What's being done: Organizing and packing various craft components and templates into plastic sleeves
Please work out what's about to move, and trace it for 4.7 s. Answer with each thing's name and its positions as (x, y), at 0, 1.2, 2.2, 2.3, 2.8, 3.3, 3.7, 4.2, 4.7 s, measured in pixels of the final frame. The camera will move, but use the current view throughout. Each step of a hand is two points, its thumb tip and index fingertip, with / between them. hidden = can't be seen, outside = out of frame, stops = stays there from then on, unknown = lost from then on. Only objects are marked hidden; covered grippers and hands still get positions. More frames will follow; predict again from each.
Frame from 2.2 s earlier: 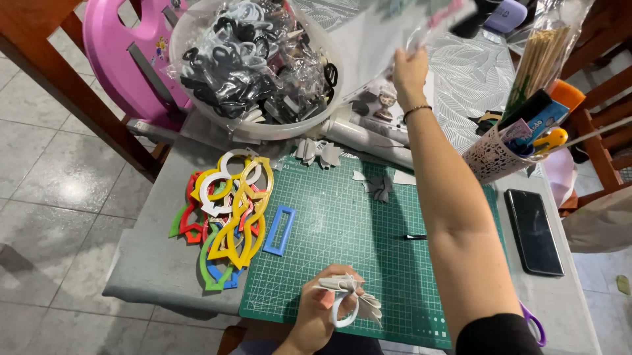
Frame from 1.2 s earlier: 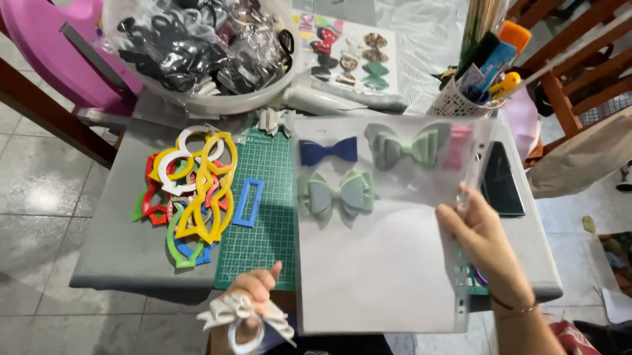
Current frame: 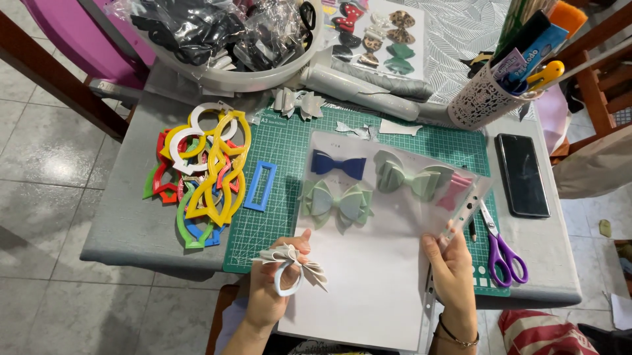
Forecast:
yellow pointed bow-tail template: (210, 187) (210, 187) (210, 187) (210, 187) (210, 187) (210, 187) (217, 187) (220, 186) (215, 174)
right hand: (429, 239)/(434, 217) (417, 239)/(443, 199) (324, 140)/(312, 126) (327, 139)/(315, 126) (311, 139)/(298, 126) (248, 169)/(238, 165) (256, 167)/(238, 155) (246, 158)/(241, 152) (243, 142)/(247, 146)

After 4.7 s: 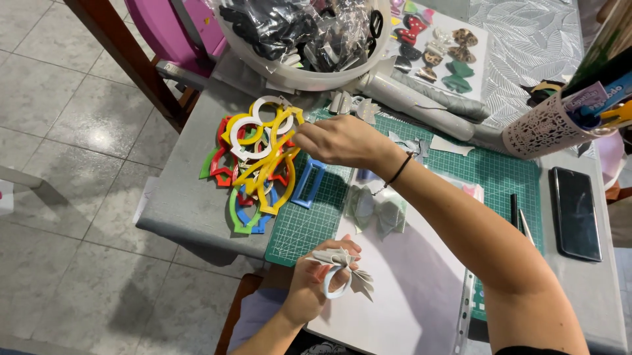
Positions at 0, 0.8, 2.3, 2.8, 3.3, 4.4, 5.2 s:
yellow pointed bow-tail template: (267, 163) (275, 143) (327, 151) (327, 151) (328, 151) (324, 152) (333, 147)
right hand: (300, 135)/(304, 140) (318, 125)/(318, 116) (364, 134)/(361, 125) (360, 138)/(354, 136) (358, 119)/(353, 126) (337, 141)/(338, 137) (255, 230)/(246, 217)

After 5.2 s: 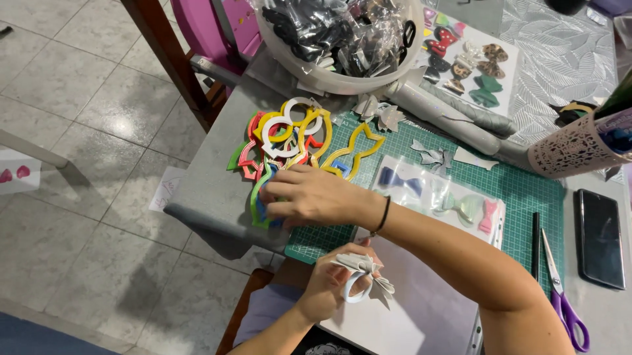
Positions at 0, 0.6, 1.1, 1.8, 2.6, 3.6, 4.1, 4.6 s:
blue double-loop bow template: (269, 207) (270, 206) (277, 206) (348, 191) (529, 168) (529, 179) (554, 182) (554, 182)
red double-loop bow template: hidden hidden (273, 191) (293, 179) (326, 182) stops
right hand: (278, 224)/(271, 210) (277, 215)/(284, 207) (308, 220)/(279, 194) (351, 179)/(336, 166) (542, 134)/(529, 120) (510, 147)/(502, 148) (454, 161)/(446, 159) (433, 165)/(427, 165)

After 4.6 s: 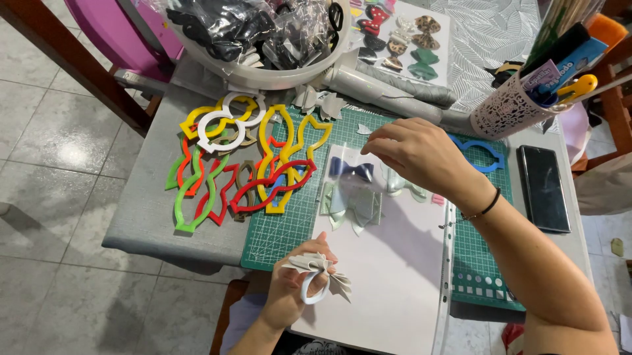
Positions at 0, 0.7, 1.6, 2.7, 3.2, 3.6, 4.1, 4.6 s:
yellow pointed bow-tail template: (307, 144) (307, 144) (307, 144) (307, 144) (307, 144) (307, 144) (307, 144) (296, 162)
red double-loop bow template: (273, 185) (273, 185) (273, 185) (273, 185) (272, 188) (256, 181) (228, 180) (227, 180)
yellow double-loop bow template: (276, 158) (276, 158) (276, 158) (276, 158) (276, 158) (271, 156) (254, 157) (255, 155)
right hand: (374, 151)/(368, 153) (365, 156)/(359, 155) (362, 158)/(355, 158) (352, 160)/(345, 160) (306, 196)/(290, 169) (285, 178)/(273, 170) (263, 159)/(257, 155) (308, 149)/(288, 147)

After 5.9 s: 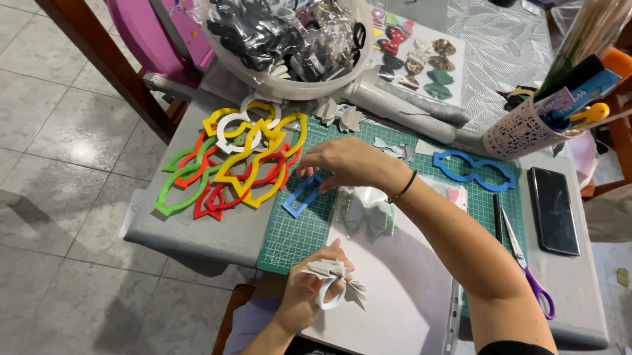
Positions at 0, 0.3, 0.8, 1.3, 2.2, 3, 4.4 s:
grey bow on white hair tie: (333, 278) (334, 278) (335, 275) (334, 276) (330, 276) (333, 273) (333, 265)
blue rectangular template: (304, 195) (310, 203) (466, 158) (461, 164) (459, 168) stops
white plastic tub of hair ties: (286, 37) (286, 37) (286, 37) (286, 37) (281, 31) (464, 23) (448, 41)
left hand: (345, 274)/(349, 277) (345, 277)/(353, 275) (345, 279)/(353, 273) (345, 273)/(352, 269) (341, 279)/(347, 276) (346, 274)/(351, 272) (337, 259)/(344, 261)
right hand: (321, 192)/(300, 174) (322, 205)/(316, 190) (467, 167)/(473, 149) (463, 166)/(466, 155) (337, 77)/(333, 82) (490, 72)/(485, 78) (299, 68)/(292, 48)

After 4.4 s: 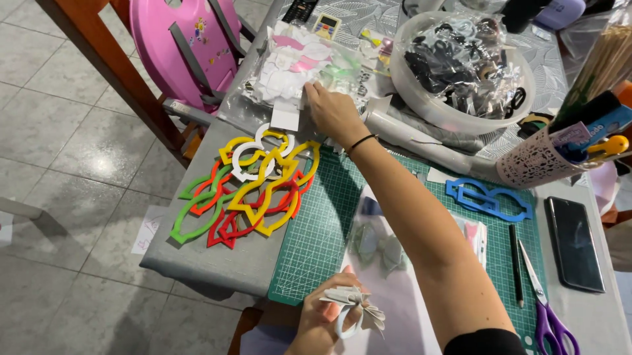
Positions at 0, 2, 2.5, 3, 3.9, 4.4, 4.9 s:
grey bow on white hair tie: (351, 305) (350, 310) (349, 312) (348, 311) (347, 309) (349, 309) (351, 354)
clear bag of white and pink templates: (306, 69) hidden (394, 87) stops
stack of white paper templates: (285, 104) (285, 104) (285, 104) (285, 104) (290, 65) (295, 83) (320, 249)
left hand: (355, 299)/(362, 300) (363, 309)/(363, 306) (362, 310)/(363, 306) (361, 311)/(363, 303) (362, 302)/(362, 306) (363, 310)/(362, 302) outside/(367, 346)

